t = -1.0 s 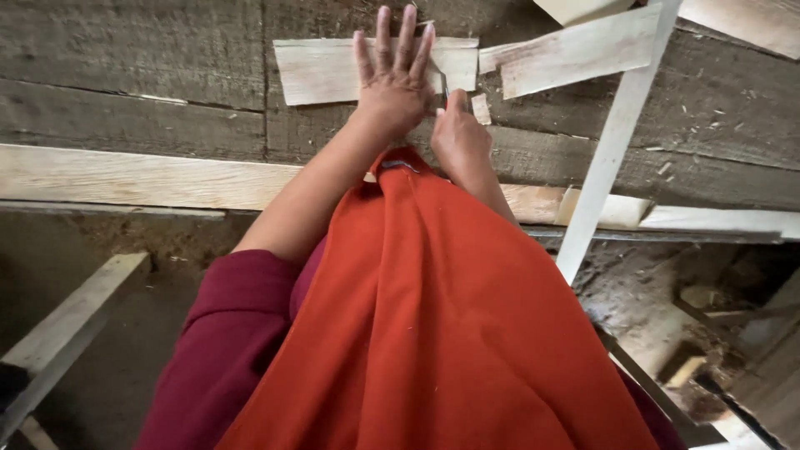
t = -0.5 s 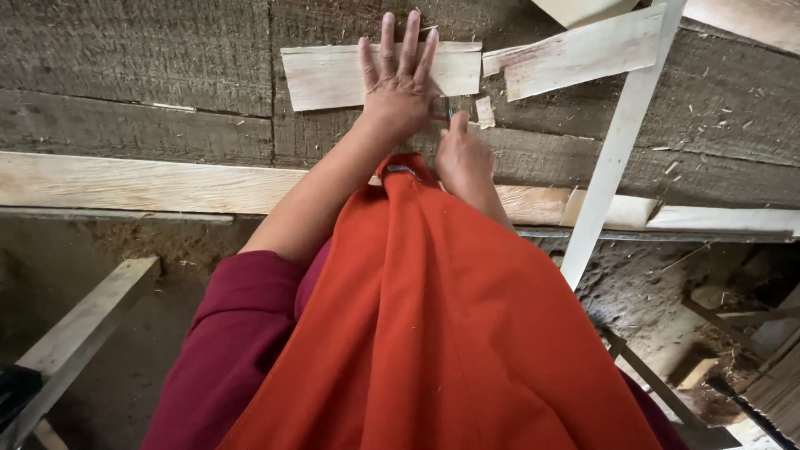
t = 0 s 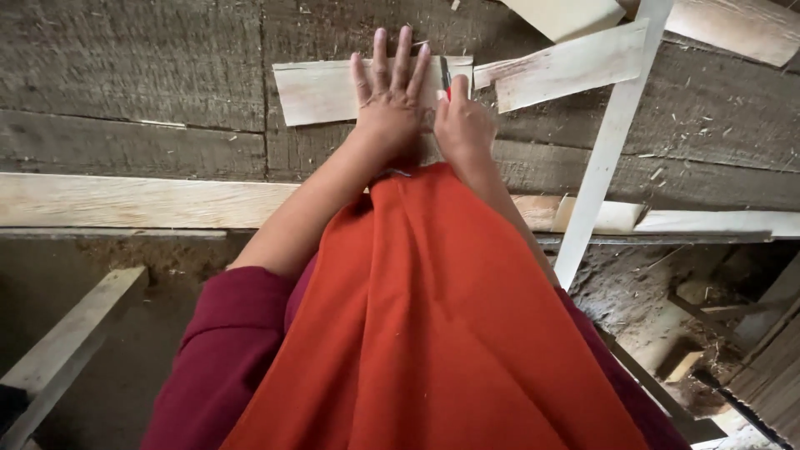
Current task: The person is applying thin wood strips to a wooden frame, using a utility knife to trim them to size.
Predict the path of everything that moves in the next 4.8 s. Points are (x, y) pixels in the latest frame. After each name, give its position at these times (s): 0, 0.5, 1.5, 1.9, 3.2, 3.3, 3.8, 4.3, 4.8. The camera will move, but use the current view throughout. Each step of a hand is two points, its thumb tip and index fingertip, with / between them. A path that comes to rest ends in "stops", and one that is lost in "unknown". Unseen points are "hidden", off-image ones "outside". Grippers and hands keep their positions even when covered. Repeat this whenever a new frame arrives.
red-handled utility knife: (448, 85) (444, 102) (443, 79) (439, 79) (440, 130) (441, 132) (439, 78) (439, 80) (439, 116)
left hand: (436, 106)/(427, 46) (417, 100)/(426, 44) (433, 102)/(425, 47) (421, 99)/(425, 44) stops
right hand: (443, 97)/(454, 88) (439, 110)/(451, 109) (440, 89)/(451, 72) (437, 100)/(450, 73) (439, 146)/(452, 128) (440, 149)/(449, 138) (437, 91)/(446, 75) (440, 102)/(448, 77) (443, 126)/(448, 119)

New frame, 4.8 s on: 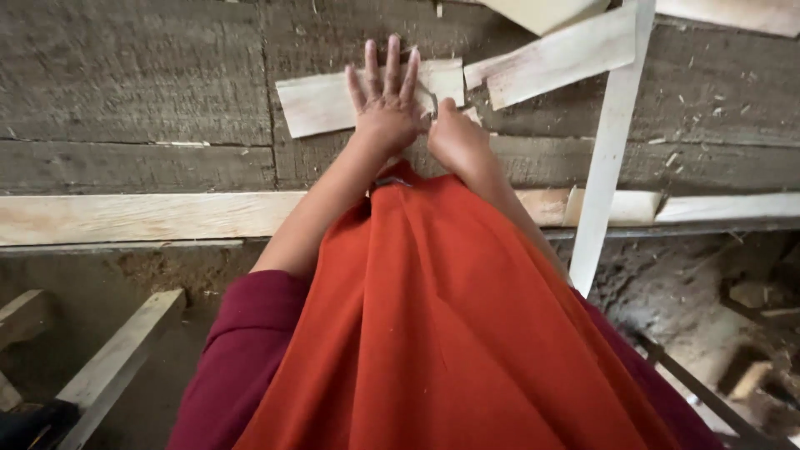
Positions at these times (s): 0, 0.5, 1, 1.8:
red-handled utility knife: (436, 110) (463, 103) (499, 102) (503, 118)
short pale wood veneer strip: (369, 98) (369, 98) (378, 112) (385, 132)
left hand: (422, 97)/(416, 44) (418, 98)/(419, 43) (425, 90)/(430, 79) (428, 99)/(427, 107)
right hand: (441, 119)/(446, 113) (464, 115)/(469, 115) (468, 69)/(477, 64) (452, 98)/(460, 106)

